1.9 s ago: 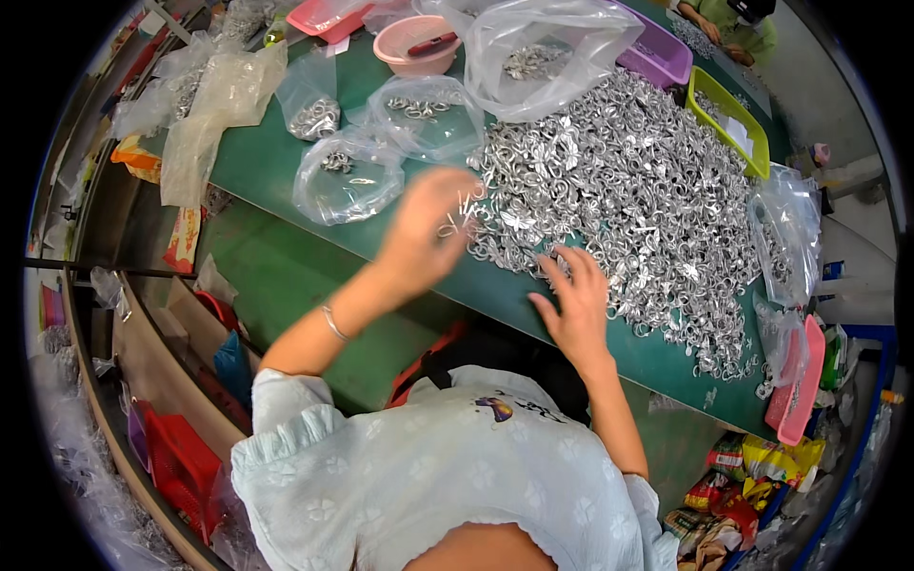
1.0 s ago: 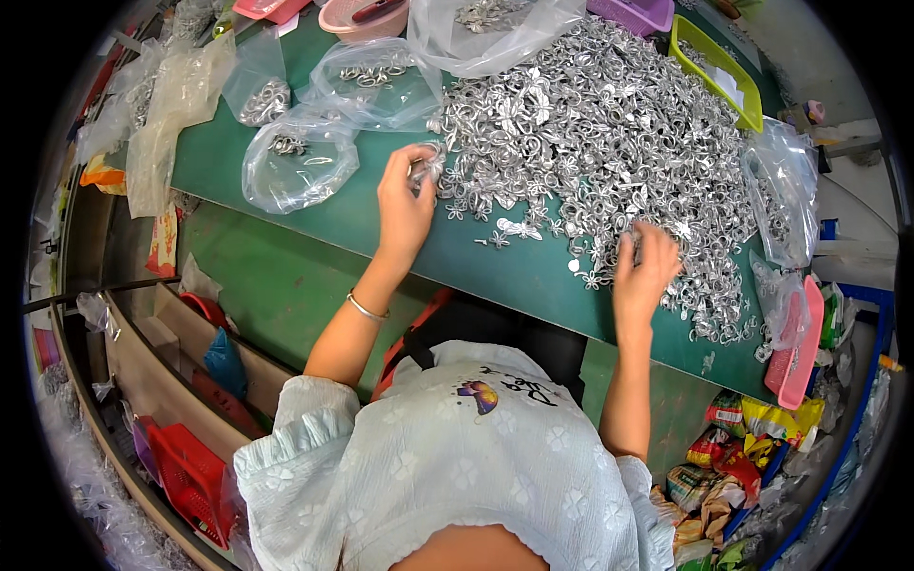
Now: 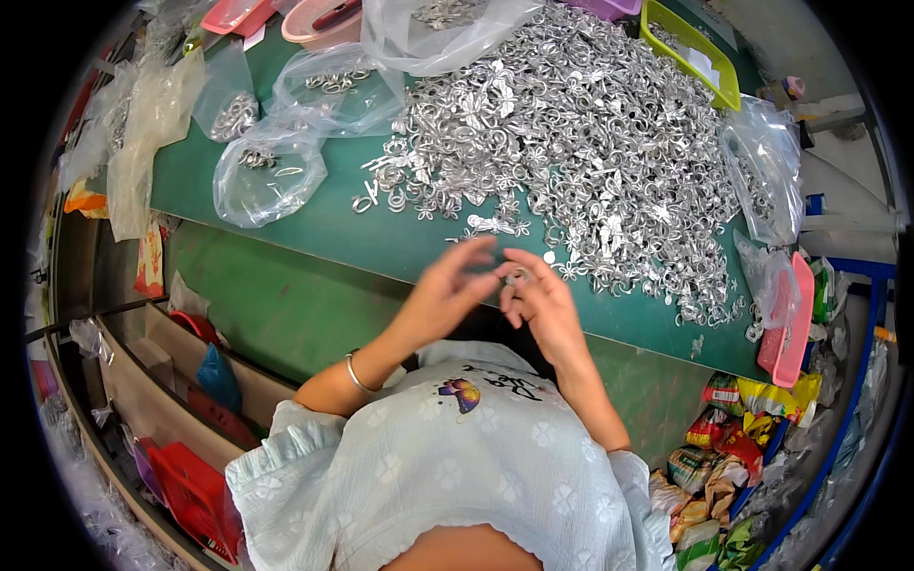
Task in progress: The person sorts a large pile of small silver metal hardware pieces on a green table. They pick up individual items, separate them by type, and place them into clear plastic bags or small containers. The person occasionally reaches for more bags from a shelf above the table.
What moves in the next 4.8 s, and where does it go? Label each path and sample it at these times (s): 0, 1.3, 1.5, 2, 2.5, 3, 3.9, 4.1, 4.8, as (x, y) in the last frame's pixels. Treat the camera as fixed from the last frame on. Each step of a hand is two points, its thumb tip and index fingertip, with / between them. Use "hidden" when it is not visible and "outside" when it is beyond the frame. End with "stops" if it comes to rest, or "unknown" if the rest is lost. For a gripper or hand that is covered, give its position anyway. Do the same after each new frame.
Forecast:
left hand: (481, 274)/(490, 242) (450, 260)/(454, 236) (454, 254)/(458, 227) (429, 258)/(436, 234) (365, 215)/(346, 188) (376, 207)/(371, 182) (394, 182)/(396, 154) (391, 178)/(395, 146) (384, 159)/(386, 149)
right hand: (516, 283)/(505, 254) (537, 248)/(537, 241) (544, 242)/(540, 225) (528, 256)/(531, 247) (491, 248)/(490, 238) (411, 199)/(417, 192) (489, 180)/(478, 203) (491, 185)/(483, 206) (488, 195)/(471, 201)

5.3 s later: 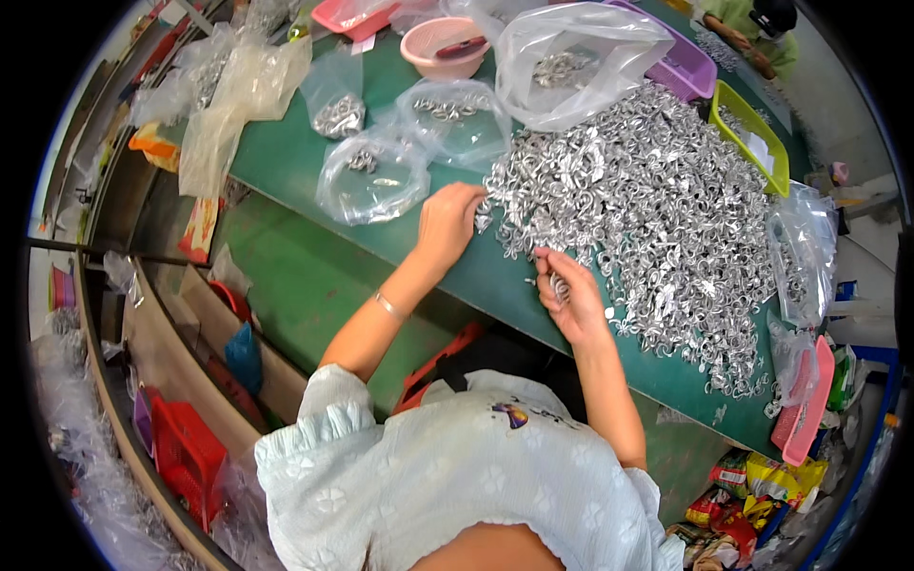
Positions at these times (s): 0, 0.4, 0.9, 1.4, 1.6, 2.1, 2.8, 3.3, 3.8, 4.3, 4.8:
handful of silver metal rings: (558, 287) (549, 290) (585, 302) hidden hidden hidden hidden hidden (699, 394) (709, 387) (709, 391)
left hand: (484, 200)/(487, 195) (539, 254)/(542, 245) (589, 278)/(596, 268) (641, 346)/(674, 320) (622, 329)/(652, 303) (604, 283)/(628, 259) (632, 252)/(635, 220) (630, 267)/(640, 241) (608, 291)/(622, 274) (608, 298)/(621, 272) (697, 324)/(724, 299)
right hand: (555, 256)/(537, 253) (552, 259)/(538, 255) (610, 267)/(584, 265) (723, 383)/(724, 379) (707, 364)/(705, 364) (665, 331)/(673, 321) (688, 365)/(696, 363) (697, 379)/(706, 377) (684, 381)/(696, 375) (727, 377)/(722, 371) (724, 375)/(721, 362)

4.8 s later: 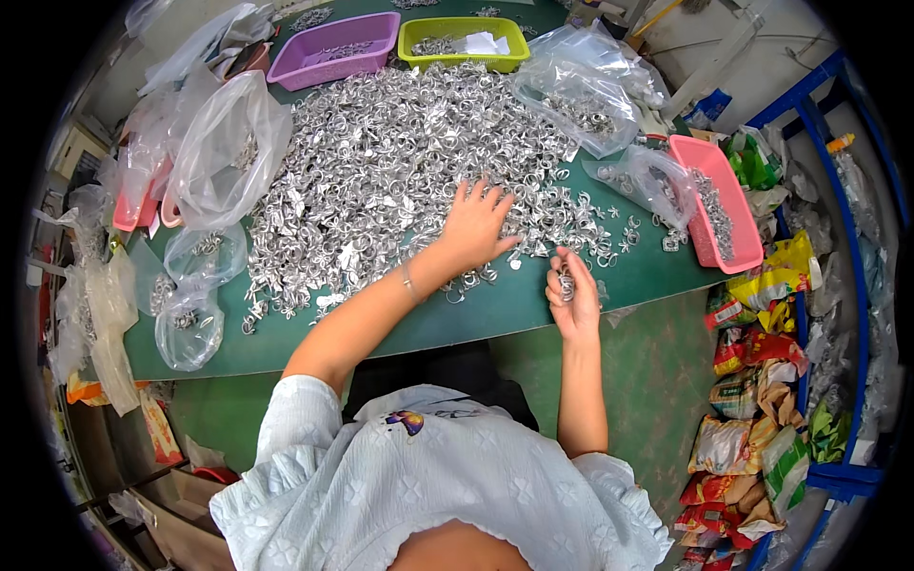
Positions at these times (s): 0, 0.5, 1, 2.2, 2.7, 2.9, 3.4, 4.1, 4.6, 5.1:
handful of silver metal rings: (566, 284) hidden hidden (545, 245) (529, 284) (535, 268) (470, 316) (458, 338) (465, 329) (463, 344)
left hand: (508, 236)/(512, 195) (447, 248)/(452, 223) (396, 231)/(398, 191) (427, 284)/(427, 277) (410, 287)/(410, 283) (407, 292)/(410, 282) (445, 295)/(477, 294) (468, 308)/(484, 298) (468, 306)/(485, 303) (480, 322)/(492, 305)
right hand: (570, 257)/(556, 250) (524, 272)/(524, 262) (503, 242)/(505, 229) (544, 223)/(535, 223) (510, 256)/(502, 259) (513, 261)/(506, 258) (477, 290)/(456, 286) (520, 235)/(541, 205) (486, 283)/(470, 265) (537, 262)/(546, 235)

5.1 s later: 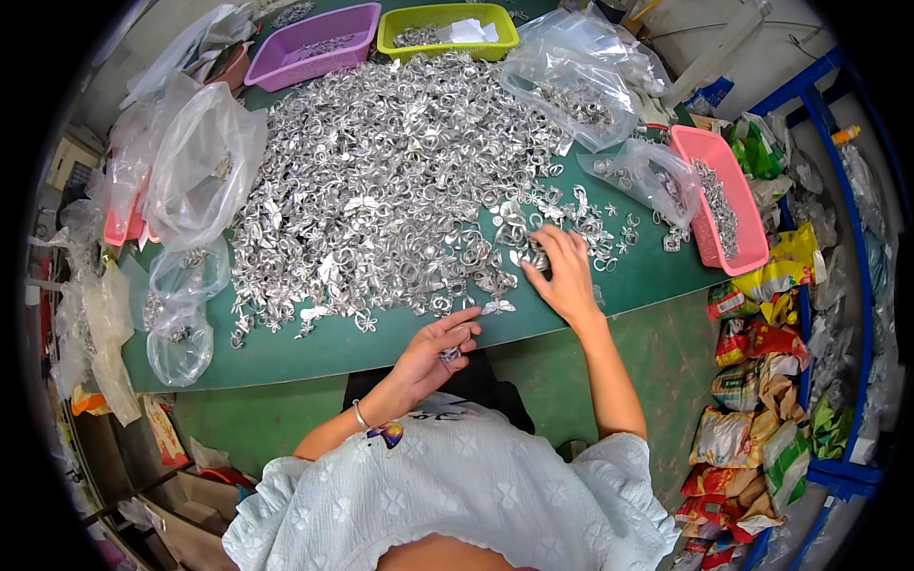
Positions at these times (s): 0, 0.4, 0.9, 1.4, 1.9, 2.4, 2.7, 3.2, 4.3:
handful of silver metal rings: (450, 354) (452, 354) (469, 323) (465, 320) (472, 270) (503, 204) (520, 225) (548, 249) (540, 254)
left hand: (467, 331)/(480, 312) (470, 333)/(484, 315) (467, 298)/(489, 289) (462, 290)/(486, 286) (439, 226)/(497, 236) (498, 194)/(463, 167) unknown
right hand: (527, 264)/(536, 235) (560, 236)/(568, 222) (507, 302)/(511, 288) (562, 239)/(582, 217) (461, 278)/(454, 253) (517, 167)/(508, 172) (527, 190)/(512, 186) (549, 219)/(541, 227) (544, 228)/(532, 234)

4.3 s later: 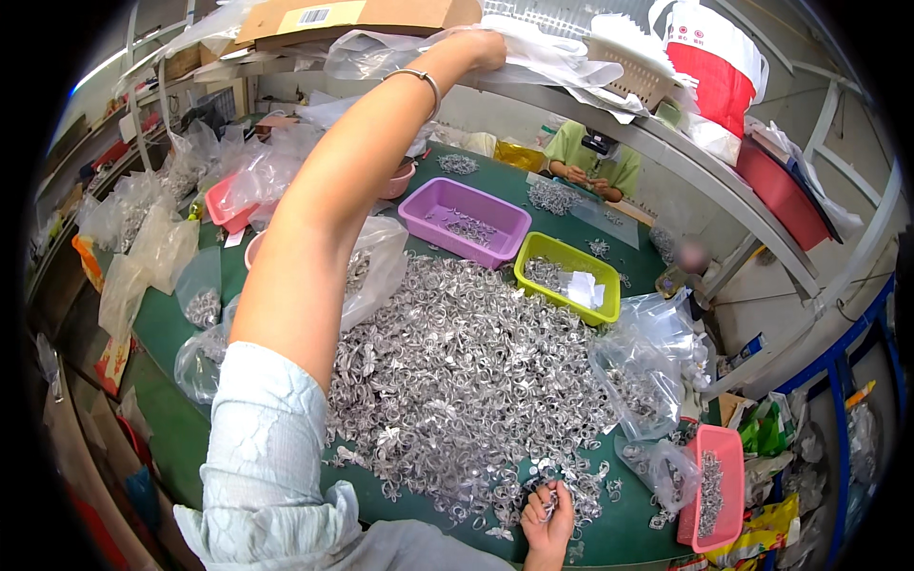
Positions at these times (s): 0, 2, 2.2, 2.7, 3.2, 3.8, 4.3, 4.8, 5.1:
clear plastic bag: hidden hidden hidden (448, 438) (466, 494) (446, 441) (449, 494) (471, 445) (503, 473)
left hand: (491, 48)/(494, 45) (469, 41)/(472, 40) (467, 37)/(472, 32) (444, 509)/(461, 509) (390, 455)/(432, 474) (400, 460)/(383, 453) (422, 478)/(387, 485) (464, 536)/(441, 536) (474, 462)/(435, 464)
right hand: (563, 483)/(552, 485) (554, 490)/(544, 493) (552, 477)/(540, 486) (497, 470)/(460, 470) (456, 536)/(453, 523) (499, 481)/(504, 479) (497, 502)/(497, 500) (497, 484)/(467, 473) (515, 422)/(528, 398)

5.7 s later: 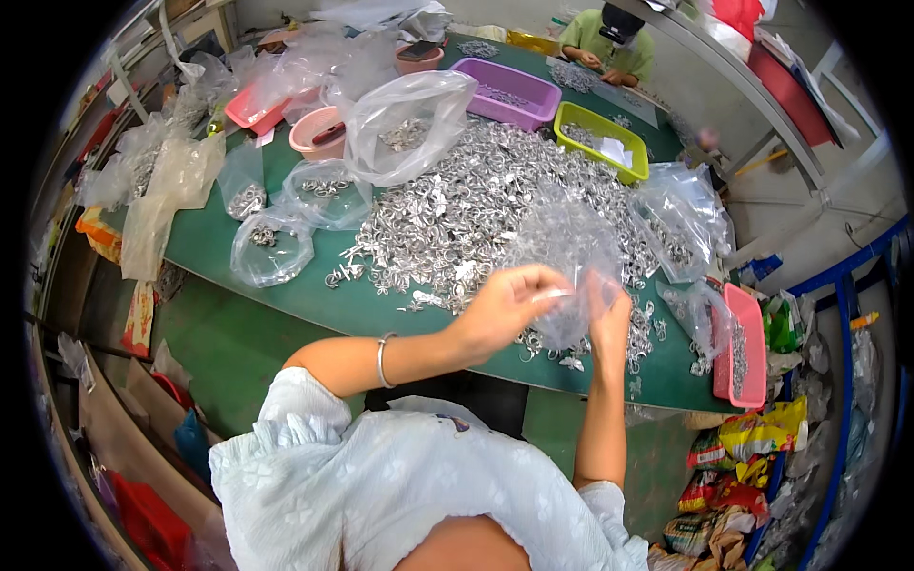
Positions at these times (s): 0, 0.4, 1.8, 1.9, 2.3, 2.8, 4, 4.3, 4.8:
clear plastic bag: (568, 264) (564, 266) (547, 224) (561, 224) (535, 232) (480, 207) (199, 239) (203, 220) (210, 228)
left hand: (559, 291)/(564, 287) (528, 277)/(531, 260) (511, 176)/(522, 176) (509, 188)/(521, 185) (508, 201)/(499, 220) (460, 210)/(448, 153) (204, 222)/(176, 220) (207, 227)/(186, 221) (382, 316)/(384, 296)
right hand: (592, 276)/(603, 263) (601, 273)/(588, 272) (597, 256)/(597, 258) (632, 236)/(619, 233) (605, 217)/(597, 215) (534, 156)/(515, 140) (410, 309)/(403, 288) (481, 338)/(481, 320) (439, 295)/(443, 291)

